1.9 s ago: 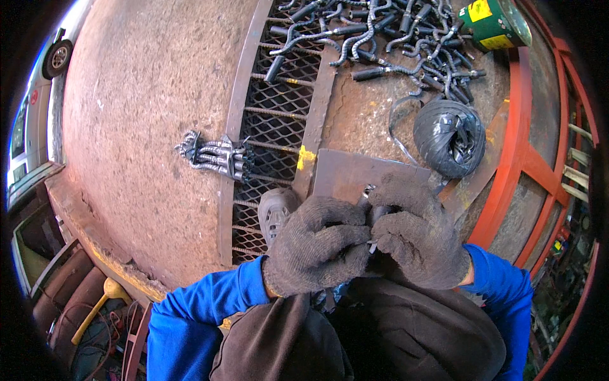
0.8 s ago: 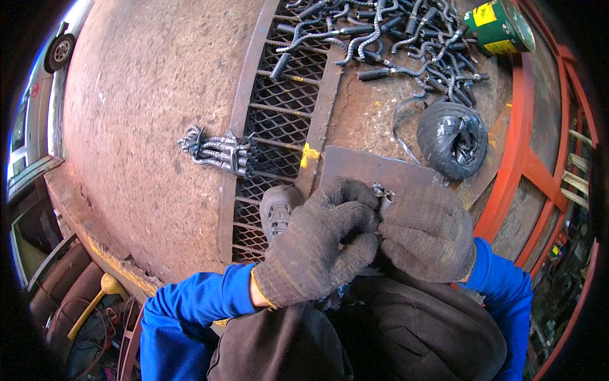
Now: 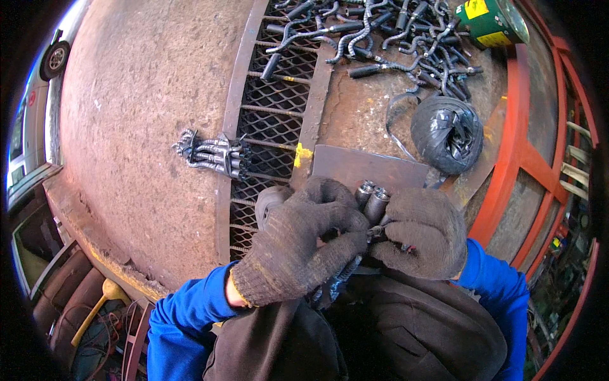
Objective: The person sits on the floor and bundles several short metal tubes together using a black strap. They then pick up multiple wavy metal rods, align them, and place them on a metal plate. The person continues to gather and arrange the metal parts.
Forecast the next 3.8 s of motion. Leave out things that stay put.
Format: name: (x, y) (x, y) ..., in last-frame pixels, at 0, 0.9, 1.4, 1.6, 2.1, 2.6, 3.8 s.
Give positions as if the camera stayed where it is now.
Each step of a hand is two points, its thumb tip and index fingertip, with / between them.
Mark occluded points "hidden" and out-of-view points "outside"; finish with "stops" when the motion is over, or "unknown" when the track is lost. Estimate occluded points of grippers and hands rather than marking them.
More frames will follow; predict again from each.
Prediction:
right hand: (388, 254)/(383, 232) (375, 250)/(376, 237) (379, 245)/(376, 228) (382, 241)/(378, 225) (386, 234)/(379, 221) (386, 233)/(383, 220) (392, 256)/(375, 248)

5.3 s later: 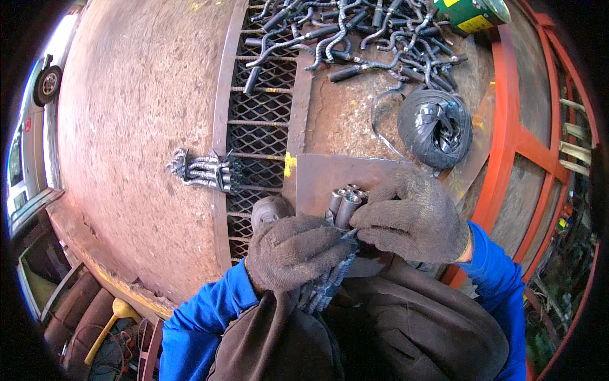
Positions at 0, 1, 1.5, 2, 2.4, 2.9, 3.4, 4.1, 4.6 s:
strapped bundle of wavy metal rods: (336, 246) (338, 249) (338, 249) (336, 245) (337, 247) (335, 248) (341, 248) (344, 236) (341, 246)
left hand: (315, 263)/(344, 249) (342, 264)/(354, 246) (323, 260)/(348, 245) (318, 275)/(336, 253) (325, 275)/(349, 248) (321, 271)/(338, 252) (330, 258)/(339, 238) (342, 256)/(351, 237) (345, 254)/(356, 239)
right hand: (375, 236)/(364, 222) (365, 254)/(370, 239) (369, 246)/(361, 226) (359, 254)/(362, 225) (359, 250)/(358, 230) (361, 245)/(360, 235) (374, 245)/(381, 230) (382, 234)/(370, 221) (365, 241)/(341, 220)

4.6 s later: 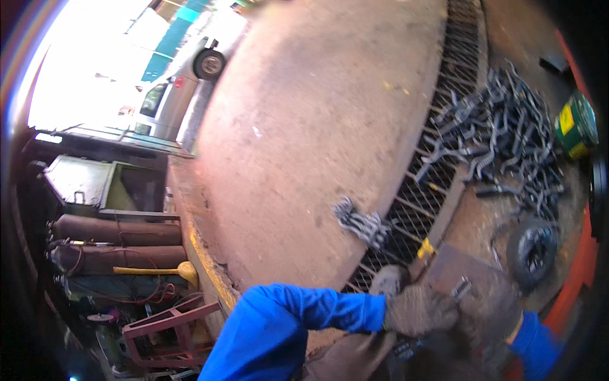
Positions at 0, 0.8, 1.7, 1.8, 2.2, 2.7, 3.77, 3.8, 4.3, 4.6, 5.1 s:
strapped bundle of wavy metal rods: (440, 314) (438, 315) (441, 309) (441, 310) (445, 311) (447, 314) (443, 311) (445, 311) (451, 312) (447, 312) (435, 302)
left hand: (437, 324)/(450, 315) (433, 325)/(446, 316) (440, 314)/(441, 329) (440, 315)/(440, 331) (443, 305)/(442, 323) (448, 311)/(441, 329) (439, 324)/(445, 328) (439, 325)/(446, 328) (451, 324)/(447, 329) (447, 320)/(440, 328) (443, 319)/(445, 285)
right hand: (457, 314)/(452, 293) (454, 321)/(457, 306) (456, 324)/(459, 308) (458, 321)/(460, 303) (458, 324)/(460, 309) (456, 330)/(461, 317) (464, 325)/(463, 319) (464, 326)/(462, 320) (467, 334)/(464, 328) (469, 323)/(469, 319) (485, 327)/(491, 324)

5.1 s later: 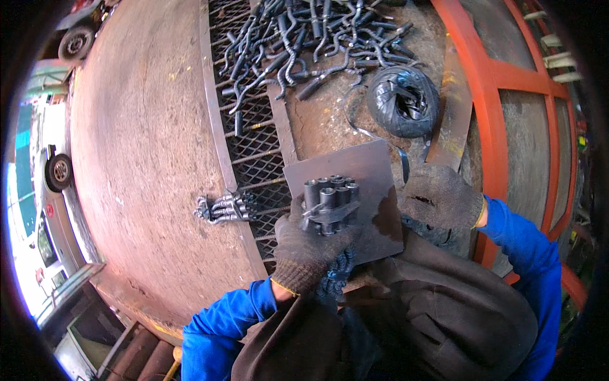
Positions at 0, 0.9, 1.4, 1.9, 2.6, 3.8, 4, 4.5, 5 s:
strapped bundle of wavy metal rods: (331, 224) (206, 194) (191, 154) (221, 165) (224, 148) (220, 169) stops
left hand: (353, 233)/(329, 201) (157, 182)/(193, 163) (208, 152)/(206, 142) (221, 149)/(226, 146) (232, 153)/(233, 140) (266, 164)/(236, 151) (264, 161)/(241, 151) (265, 163)/(238, 145) (259, 172)/(235, 152)
right hand: (405, 207)/(412, 199) (409, 200)/(414, 196) (408, 195)/(415, 193) (413, 199)/(418, 195) (413, 205)/(416, 201) (410, 201)/(414, 198) (410, 200)/(414, 197) (408, 158)/(414, 157) (335, 80)/(329, 74)

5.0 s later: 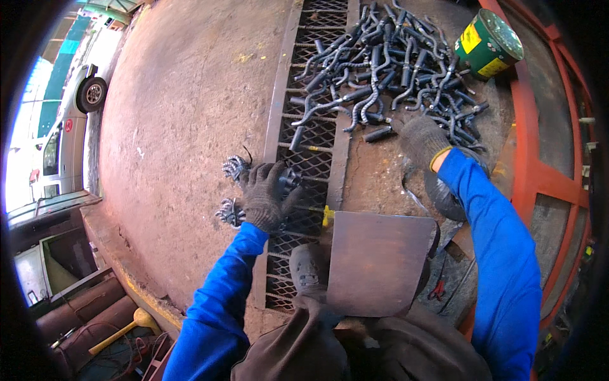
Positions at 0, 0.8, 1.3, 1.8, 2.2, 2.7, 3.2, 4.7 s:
wavy metal rod with sleeve: (400, 128) (420, 102) (388, 266) (391, 271) (387, 269) (386, 267) (389, 267) (389, 277)
wavy metal rod with sleeve: hidden hidden hidden hidden hidden (359, 97) (378, 92) (388, 264)
left hand: (299, 192)/(282, 163) (269, 177)/(270, 161) (309, 210)/(308, 195) (376, 269)/(386, 254) (378, 272)/(370, 254) (373, 268)/(368, 253) (381, 268)/(375, 247) (351, 273)/(366, 250)
right hand: (403, 132)/(399, 122) (407, 114)/(409, 91) (386, 286)/(377, 278) (395, 297)/(395, 284) (382, 133)/(380, 112) (342, 129)/(344, 102) (383, 81)/(384, 74) (393, 243)/(395, 225)

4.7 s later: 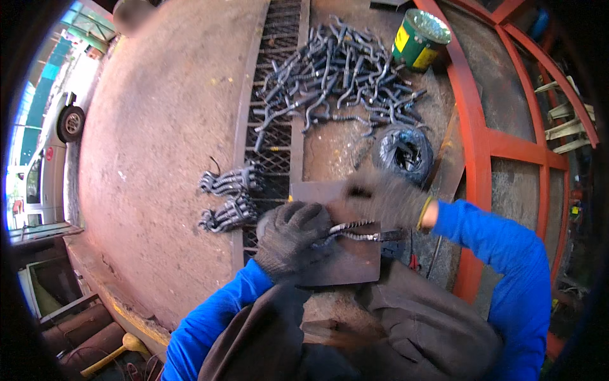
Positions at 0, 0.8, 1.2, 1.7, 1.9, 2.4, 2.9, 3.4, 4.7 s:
wavy metal rod with sleeve: (348, 226) (363, 221) (360, 226) stops
wavy metal rod with sleeve: (344, 118) (347, 122) (347, 131) (353, 135) (374, 133) (349, 162) (333, 174) (346, 173) (347, 173)
ball of black plastic strap: (403, 155) (403, 155) (403, 155) (403, 155) (403, 155) (403, 155) (397, 153) (426, 138) (427, 138)
left hand: (319, 245)/(327, 217) (333, 236)/(351, 211) (334, 240)/(347, 215) (310, 207)/(304, 184) (342, 203)/(338, 167) (330, 155)/(324, 149) (317, 175)/(314, 169) (318, 181)/(327, 167) (315, 143)/(303, 132)
right hand: (348, 205)/(348, 191) (354, 127)/(355, 115) (350, 129)/(350, 129) (355, 137)/(357, 142) (380, 130)/(377, 133) (371, 129)/(381, 118) (394, 171)/(392, 140) (400, 165)/(393, 142) (409, 200)/(412, 199)

